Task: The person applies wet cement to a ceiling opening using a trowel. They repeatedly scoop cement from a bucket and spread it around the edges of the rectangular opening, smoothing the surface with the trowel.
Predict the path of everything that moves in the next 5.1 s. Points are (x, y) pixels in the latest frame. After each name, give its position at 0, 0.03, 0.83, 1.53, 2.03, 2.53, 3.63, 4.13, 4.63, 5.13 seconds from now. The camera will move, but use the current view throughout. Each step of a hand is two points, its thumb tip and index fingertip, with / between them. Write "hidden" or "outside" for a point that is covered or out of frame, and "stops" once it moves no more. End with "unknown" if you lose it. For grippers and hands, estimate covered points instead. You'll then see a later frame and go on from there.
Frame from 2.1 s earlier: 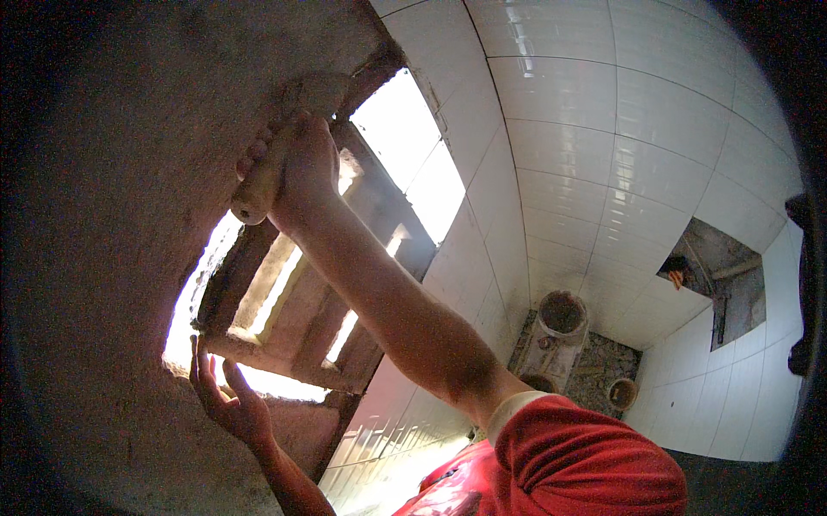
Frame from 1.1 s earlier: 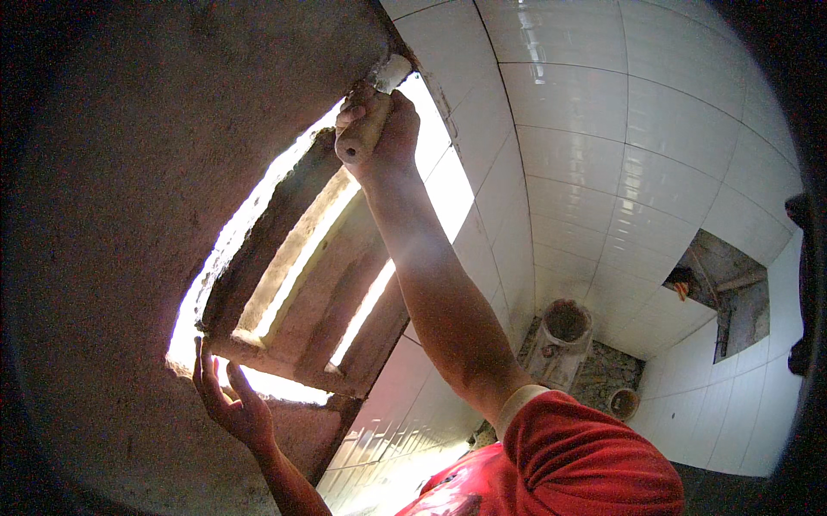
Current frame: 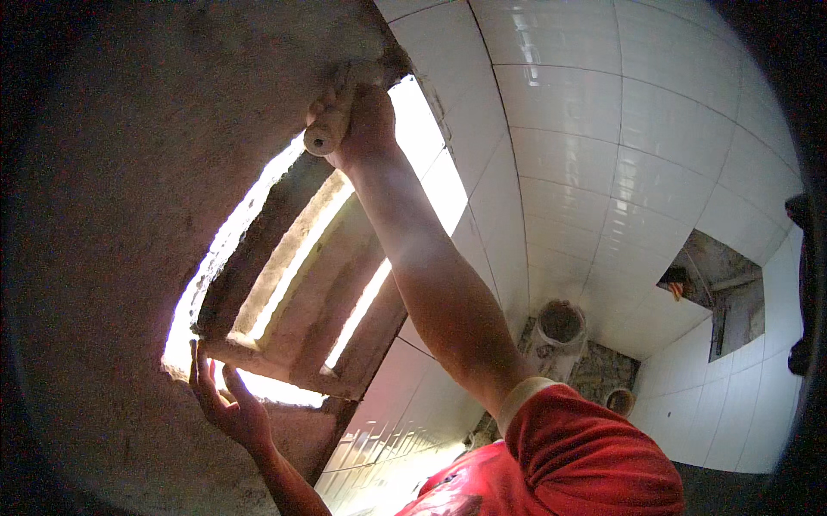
metal trowel with wooden handle: (341, 101) (340, 101) (466, 44) (430, 20) (449, 15) (438, 27) (427, 32) (417, 10) outside (389, 13)
right hand: (353, 82)/(338, 72) (350, 84)/(335, 74) (482, 69)/(502, 65) (462, 22)/(472, 9) (484, 25)/(501, 17) (474, 34)/(485, 24) (462, 24)/(472, 15) (445, 5)/outside outside (420, 10)/outside

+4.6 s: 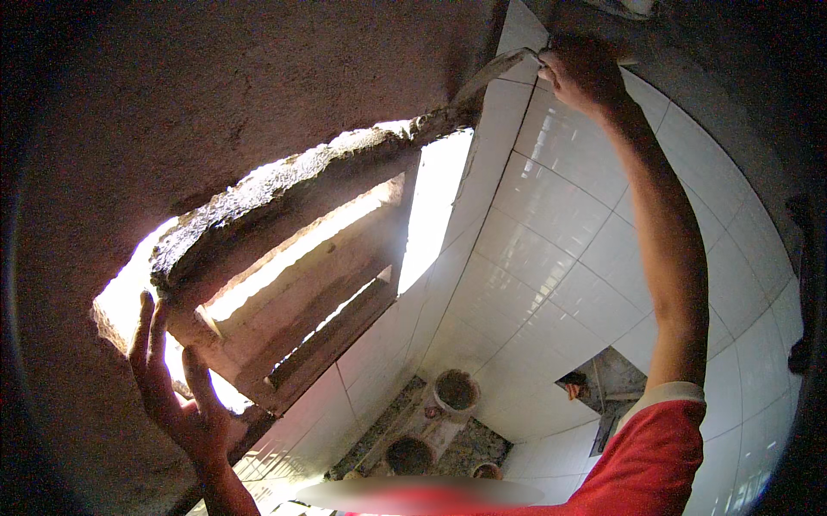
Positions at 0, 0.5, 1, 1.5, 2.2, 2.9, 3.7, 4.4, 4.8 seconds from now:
metal trowel with wooden handle: (517, 58) (507, 77) (522, 65) (510, 76) (500, 105) (502, 96) (484, 105) (513, 92) (494, 102)
right hand: (544, 71)/(555, 64) (532, 94)/(538, 81) (555, 86)/(567, 80) (544, 93)/(558, 86) (538, 122)/(545, 110) (535, 111)/(538, 107) (516, 116)/(521, 108) (542, 109)/(545, 103) (527, 112)/(534, 108)

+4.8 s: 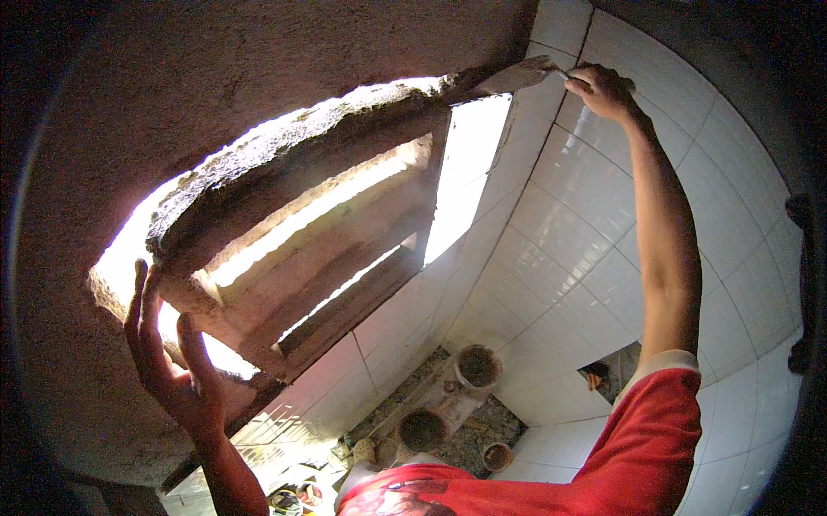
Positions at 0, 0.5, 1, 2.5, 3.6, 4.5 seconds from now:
metal trowel with wooden handle: (535, 70) (560, 51) (554, 70) (441, 431) (421, 442) (425, 444)
left hand: (181, 315)/(153, 274) (182, 315)/(153, 273) (184, 316)/(153, 273) (352, 473)/(351, 467) (347, 492)/(336, 480) (348, 494)/(336, 482)
right hand: (570, 82)/(577, 79) (591, 63)/(596, 57) (585, 84)/(594, 85) (438, 450)/(444, 452) (420, 455)/(424, 455) (429, 453)/(435, 452)

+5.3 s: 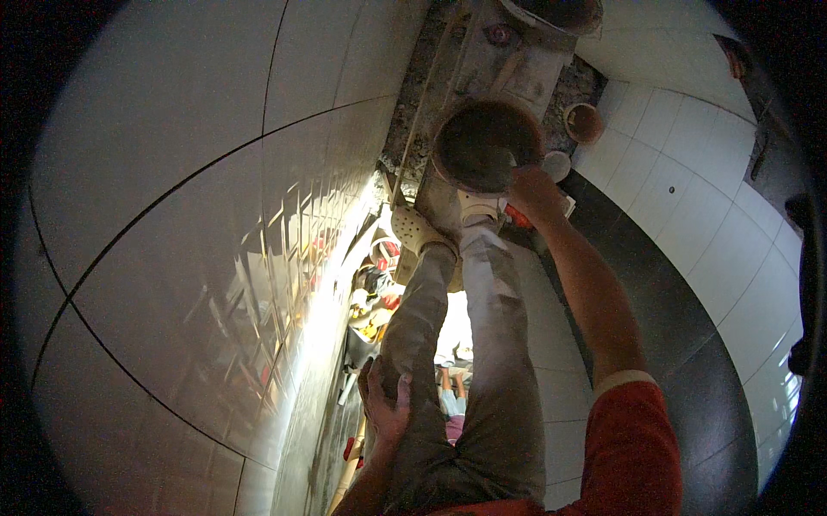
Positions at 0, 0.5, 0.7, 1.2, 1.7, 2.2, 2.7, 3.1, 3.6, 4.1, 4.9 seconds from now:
metal trowel with wooden handle: (501, 165) (499, 174) (526, 173) hidden hidden hidden hidden hidden hidden hidden hidden
left hand: (406, 379)/(377, 360) (406, 378)/(375, 359) (402, 381)/(371, 363) (284, 456)/(239, 430) outside unknown
right hand: (514, 188)/(520, 182) (521, 191)/(526, 188) (554, 210)/(558, 194) unknown

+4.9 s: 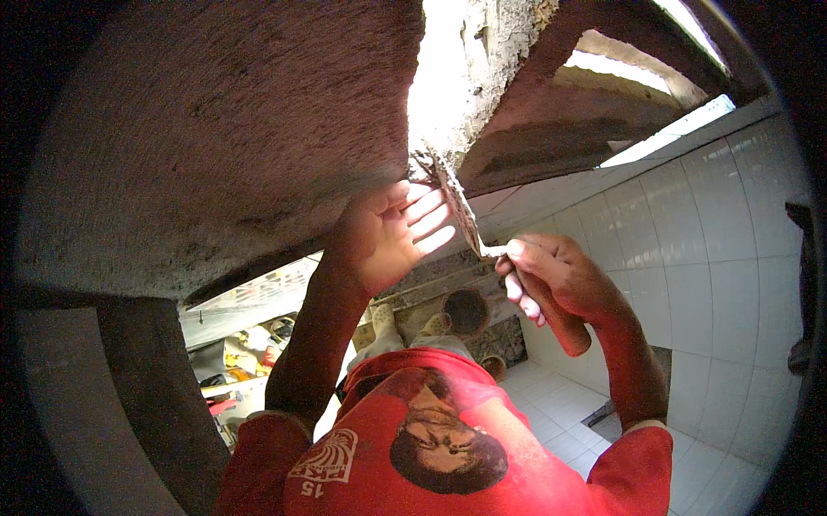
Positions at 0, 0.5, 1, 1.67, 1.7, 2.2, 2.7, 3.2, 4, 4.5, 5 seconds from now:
metal trowel with wooden handle: (473, 239) (470, 225) (469, 226) (416, 286) (415, 283) (412, 267) (347, 247) (325, 228) (340, 236) (342, 228) (359, 227)
left hand: (404, 187)/(431, 188) (396, 185)/(426, 187) (398, 197)/(426, 191) (353, 246)/(363, 241) (349, 246)/(358, 242) (348, 235)/(357, 229) (363, 210)/(377, 181) (316, 216)/(317, 184) (302, 224)/(314, 196) (293, 229)/(298, 199) (303, 230)/(304, 195)
right hand: (516, 246)/(508, 273) (513, 231)/(508, 261) (517, 231)/(508, 260) (439, 318)/(433, 318) (436, 319)/(429, 320) (407, 311)/(405, 310) (341, 285)/(321, 283) (282, 274)/(289, 262) (327, 268)/(316, 269) (316, 270)/(321, 270) (346, 272)/(349, 278)

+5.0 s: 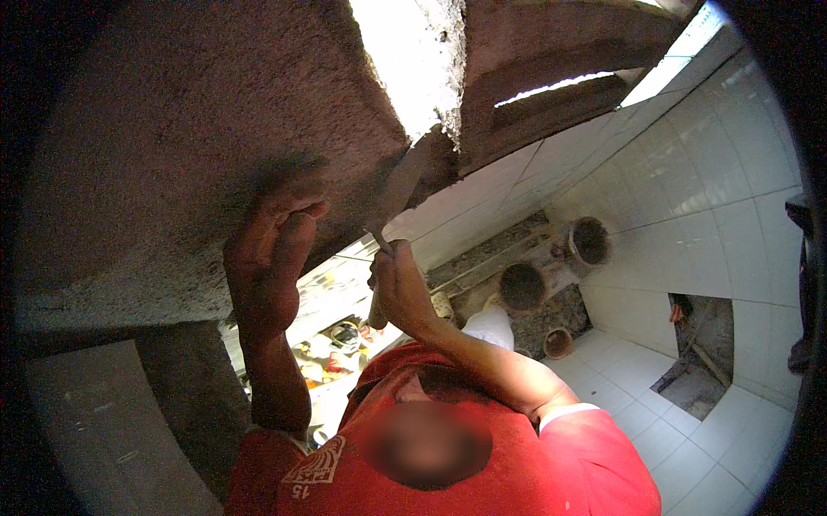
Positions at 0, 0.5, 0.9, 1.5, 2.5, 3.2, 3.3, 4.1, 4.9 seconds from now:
metal trowel with wooden handle: (384, 213) (388, 233) (375, 226) (360, 243) (387, 259) (392, 266) (398, 263) (497, 199) (463, 250)
left hand: (306, 220)/(307, 187) (299, 216)/(307, 188) (296, 219)/(302, 192) (296, 225)/(301, 193) (380, 225)/(381, 207) (369, 224)/(373, 193) (362, 225)/(363, 193) (350, 252)/(349, 213) (356, 240)/(356, 221)
right hand: (378, 260)/(384, 266) (383, 264)/(372, 269) (371, 258)/(358, 268) (357, 288)/(355, 288) (381, 294)/(366, 298) (391, 309)/(374, 314) (396, 303)/(380, 308) (537, 212)/(535, 237) (492, 279)/(487, 280)

